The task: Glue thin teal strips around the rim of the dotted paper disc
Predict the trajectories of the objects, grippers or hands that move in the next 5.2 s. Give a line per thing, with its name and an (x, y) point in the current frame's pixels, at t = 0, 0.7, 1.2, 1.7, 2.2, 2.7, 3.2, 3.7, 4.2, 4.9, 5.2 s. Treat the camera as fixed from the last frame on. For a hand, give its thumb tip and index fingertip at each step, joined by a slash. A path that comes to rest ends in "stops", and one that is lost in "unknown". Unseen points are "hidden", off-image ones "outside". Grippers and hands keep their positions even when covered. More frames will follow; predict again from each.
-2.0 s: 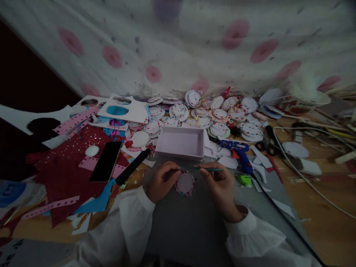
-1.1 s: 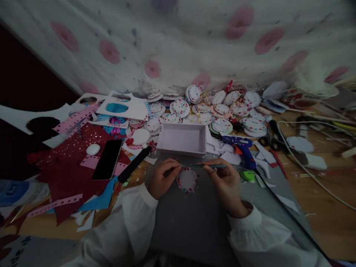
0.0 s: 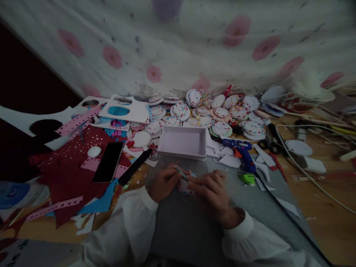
teal tweezers: (182, 175) (171, 182) (171, 182) (171, 183) (171, 187) (172, 189) (172, 189) (172, 189) (174, 188) (182, 184) (198, 179)
blue hot glue gun: (241, 149) (241, 149) (241, 148) (247, 148) (217, 161) (214, 160) (213, 160) (216, 160) (252, 148) (251, 151) (251, 151)
left hand: (183, 173)/(187, 179) (174, 165)/(172, 176) (175, 166)/(173, 177) (176, 166)/(173, 177) (179, 172)/(174, 183) (181, 175)/(175, 185) (181, 175)/(175, 186) (181, 175)/(174, 186) (180, 172)/(177, 184) (183, 168)/(184, 177) (180, 166)/(184, 176)
right hand: (195, 184)/(187, 188) (238, 155)/(260, 156) (239, 159)/(254, 158) (239, 154)/(253, 152) (212, 166)/(223, 160) (213, 169)/(221, 162) (213, 169)/(220, 161) (215, 167)/(224, 159) (243, 151)/(256, 152) (187, 187)/(177, 183) (200, 176)/(196, 175)

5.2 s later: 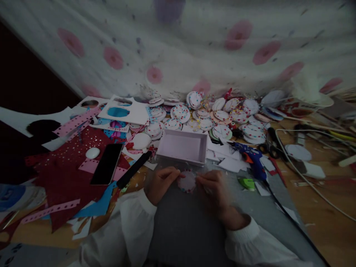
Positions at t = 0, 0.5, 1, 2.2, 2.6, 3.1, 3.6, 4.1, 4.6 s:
teal tweezers: (198, 184) (208, 179) (207, 177) (204, 176) (204, 176) (205, 177) (204, 178) (218, 172) (217, 169)
left hand: (180, 171)/(183, 180) (192, 196)/(191, 170) (193, 198)/(186, 173) (193, 201)/(190, 172) (194, 202)/(190, 172) (194, 203)/(190, 173) (194, 205)/(191, 174) (194, 207)/(186, 162) (180, 180)/(179, 163)
right hand: (200, 181)/(196, 180) (201, 176)/(206, 177) (199, 174)/(204, 176) (196, 175)/(202, 177) (196, 175)/(202, 177) (197, 174)/(203, 176) (195, 175)/(201, 178) (210, 169)/(215, 170) (211, 166)/(216, 166)

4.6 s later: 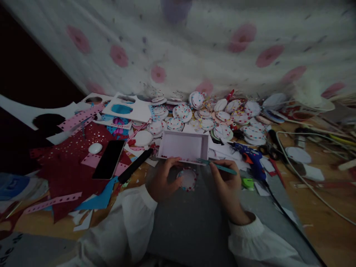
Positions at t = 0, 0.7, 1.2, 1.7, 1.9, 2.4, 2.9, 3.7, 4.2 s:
teal tweezers: (217, 166) (213, 169) (212, 175) (212, 176) (211, 177) (217, 175) (214, 173) (205, 172) (205, 170)
shallow white cardboard box: (184, 147) (185, 152) (186, 160) (185, 160) (184, 159) (184, 153) stops
left hand: (180, 176)/(180, 160) (182, 175)/(182, 165) (194, 191)/(178, 172) (193, 192)/(178, 173) (191, 192)/(179, 172) (181, 180)/(179, 167) (175, 178)/(178, 172) stops
right hand: (211, 163)/(216, 164) (206, 166)/(210, 166) (205, 173)/(209, 173) (205, 174)/(208, 173) (205, 173)/(208, 172) (209, 171)/(211, 171) (204, 169)/(203, 165) (196, 165)/(199, 169) (198, 164)/(201, 169)

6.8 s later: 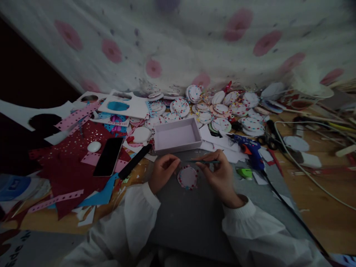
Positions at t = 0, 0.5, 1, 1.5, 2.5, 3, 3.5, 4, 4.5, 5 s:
teal tweezers: (202, 162) (201, 161) (202, 161) (203, 161) (183, 169) (172, 169) (169, 169) (173, 175) stops
blue hot glue gun: (250, 148) (250, 148) (250, 148) (250, 148) (250, 148) (250, 145) (234, 148) (218, 150) (215, 150) (215, 150)
left hand: (180, 159)/(179, 163) (180, 161)/(180, 163) (180, 163)/(180, 163) (181, 161)/(181, 162) (180, 160)/(184, 165) (173, 154)/(173, 164) (175, 156)/(175, 166) (181, 162)/(183, 171) stops
right hand: (196, 160)/(208, 163) (196, 161)/(208, 163) (197, 160)/(209, 162) (199, 159)/(210, 161) (191, 177)/(186, 184) (248, 147)/(264, 154) unknown

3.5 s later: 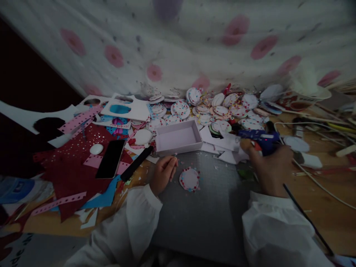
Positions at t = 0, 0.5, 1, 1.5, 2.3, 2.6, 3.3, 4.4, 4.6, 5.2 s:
teal tweezers: (171, 171) (175, 176) (175, 176) (175, 176) (175, 177) (174, 177) (174, 176) (181, 171) (198, 166) (207, 158)
blue hot glue gun: (234, 149) (219, 152) (216, 151) (216, 151) (235, 145) (245, 147) stops
left hand: (177, 158)/(177, 167) (183, 163)/(185, 172) (184, 164)/(185, 173) (184, 164)/(185, 173) (183, 164)/(185, 173) (183, 162)/(185, 172) (177, 157)/(181, 163) (180, 161)/(188, 164) (178, 159)/(182, 165) (192, 195)/(193, 166)

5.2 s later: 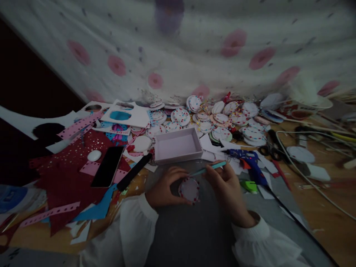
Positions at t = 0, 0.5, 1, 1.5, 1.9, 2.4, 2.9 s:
teal tweezers: (208, 168) (206, 172) (204, 173) (201, 175) (201, 176) (200, 177) (209, 167)
white paper disc with dotted rim: (189, 190) (186, 184) stops
left hand: (192, 209)/(193, 177) (192, 199)/(188, 174) stops
right hand: (208, 166)/(212, 166) (199, 170)/(207, 172) (197, 172)/(205, 174) (196, 173)/(205, 175) (196, 174)/(205, 176) (196, 174)/(204, 176) (211, 163)/(214, 166)

